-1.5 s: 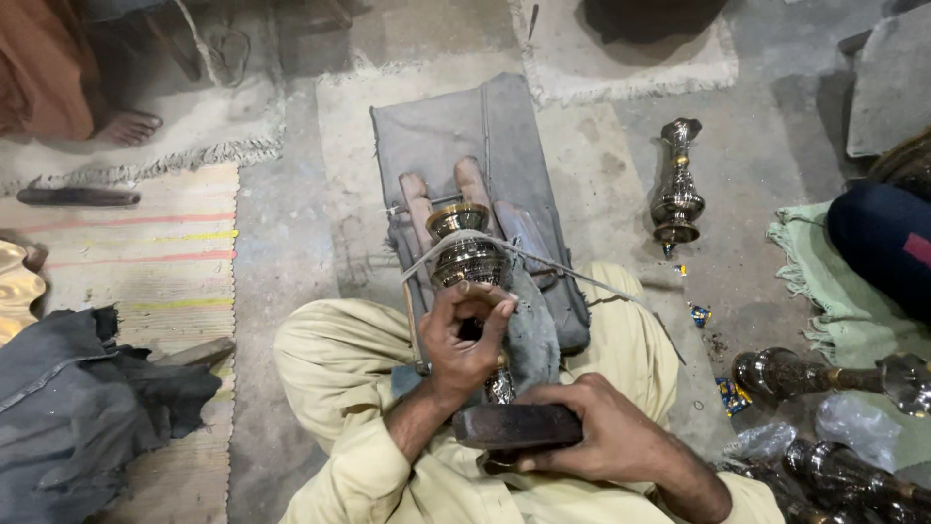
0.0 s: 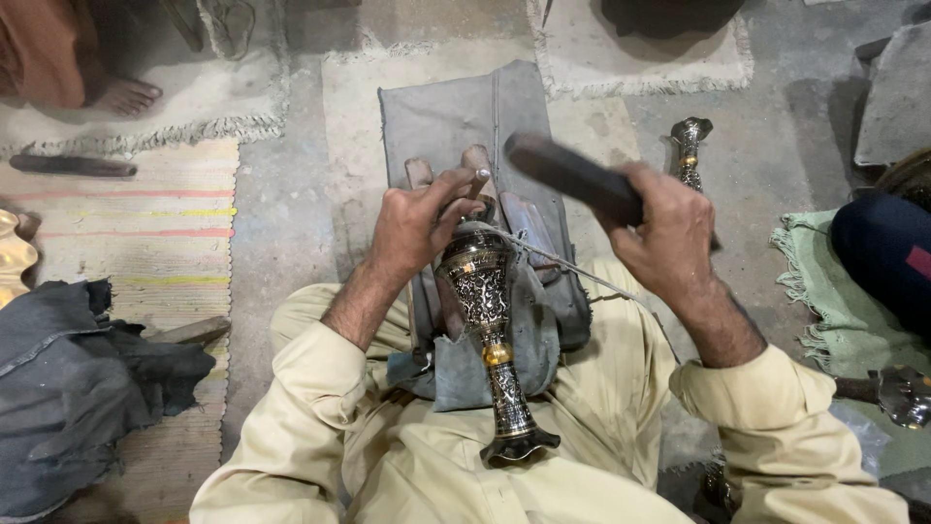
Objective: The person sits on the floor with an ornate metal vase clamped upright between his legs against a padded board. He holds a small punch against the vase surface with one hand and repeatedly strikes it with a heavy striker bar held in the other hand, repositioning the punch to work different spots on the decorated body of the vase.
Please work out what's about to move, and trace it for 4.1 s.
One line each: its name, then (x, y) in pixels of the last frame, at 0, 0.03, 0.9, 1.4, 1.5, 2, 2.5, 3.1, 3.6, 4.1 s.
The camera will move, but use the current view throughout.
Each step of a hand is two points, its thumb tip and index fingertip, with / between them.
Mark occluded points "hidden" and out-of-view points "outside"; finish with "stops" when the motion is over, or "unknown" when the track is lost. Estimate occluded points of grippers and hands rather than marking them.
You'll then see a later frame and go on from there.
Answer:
dark wooden striker bar: (604, 189) (608, 181) (628, 168) (619, 164) (628, 164) (637, 171) (647, 165) (636, 187) (634, 195) (630, 198)
small metal punch: (476, 185) (476, 184) (473, 191) (478, 187) (477, 190) (478, 189) (474, 176) (500, 189) stops
left hand: (482, 199)/(479, 162) (482, 198)/(479, 162) (484, 196)/(478, 159) (479, 195)/(482, 160) (479, 196)/(480, 158) (482, 199)/(486, 158) (483, 190)/(482, 152) (495, 206)/(504, 169) stops
right hand: (602, 199)/(613, 175) (605, 194)/(614, 170) (630, 177)/(614, 144) (629, 175)/(622, 144) (625, 172)/(621, 143) (637, 178)/(627, 149) (648, 183)/(629, 144) (628, 197)/(636, 171) (627, 205)/(635, 177) (631, 210)/(637, 181)

